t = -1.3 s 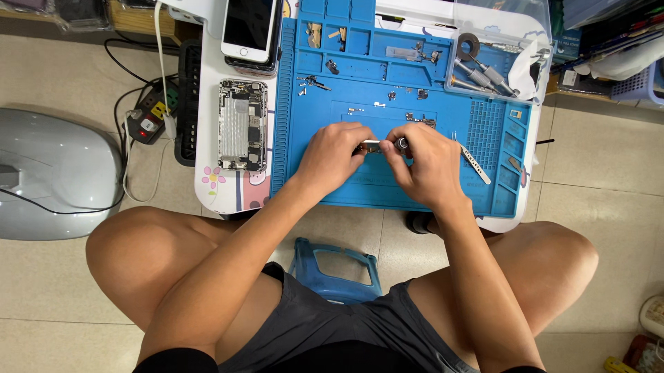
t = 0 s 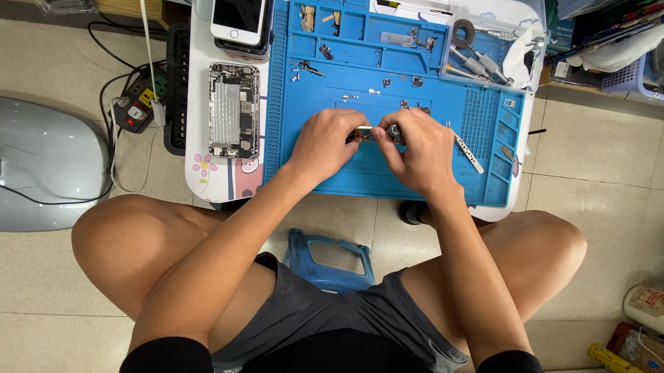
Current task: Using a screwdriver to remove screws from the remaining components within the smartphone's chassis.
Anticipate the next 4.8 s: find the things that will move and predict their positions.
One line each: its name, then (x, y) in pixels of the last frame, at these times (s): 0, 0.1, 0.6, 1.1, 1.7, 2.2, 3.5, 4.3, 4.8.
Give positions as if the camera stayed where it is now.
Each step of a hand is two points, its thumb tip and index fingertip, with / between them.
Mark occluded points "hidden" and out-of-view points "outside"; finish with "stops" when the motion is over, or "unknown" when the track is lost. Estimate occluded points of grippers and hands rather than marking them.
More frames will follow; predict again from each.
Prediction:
blue precision screwdriver: (394, 132) (394, 131) (376, 125) hidden hidden hidden hidden hidden hidden
left hand: (355, 139)/(367, 131) (355, 139)/(366, 130) (350, 134)/(350, 138) (350, 135)/(347, 139) (350, 135)/(346, 140) (352, 135)/(350, 141) (350, 135)/(349, 140) (352, 135)/(348, 139) (355, 139)/(365, 123)
right hand: (378, 124)/(382, 132) (378, 123)/(382, 131) (372, 119)/(371, 118) (367, 115)/(371, 122) (368, 115)/(371, 118) (371, 118)/(377, 126) (365, 124)/(372, 122) (361, 119)/(366, 112) (376, 119)/(366, 108)

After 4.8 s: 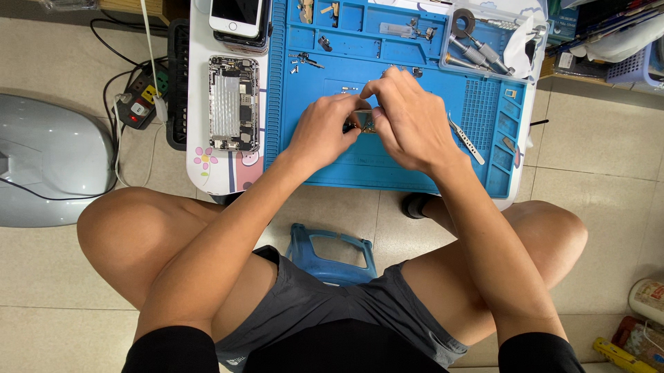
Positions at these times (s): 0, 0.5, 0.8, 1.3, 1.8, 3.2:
smartphone chassis: (370, 121) (373, 119) (375, 118) (379, 119) (377, 119) (384, 126)
blue precision screwdriver: hidden (385, 103) (373, 107) (376, 106) (375, 107) (528, 107)
right hand: (376, 109)/(365, 98) (359, 99)/(377, 90) (380, 98)/(375, 80) (387, 103)/(385, 81) (379, 105)/(382, 88) (552, 90)/(552, 98)

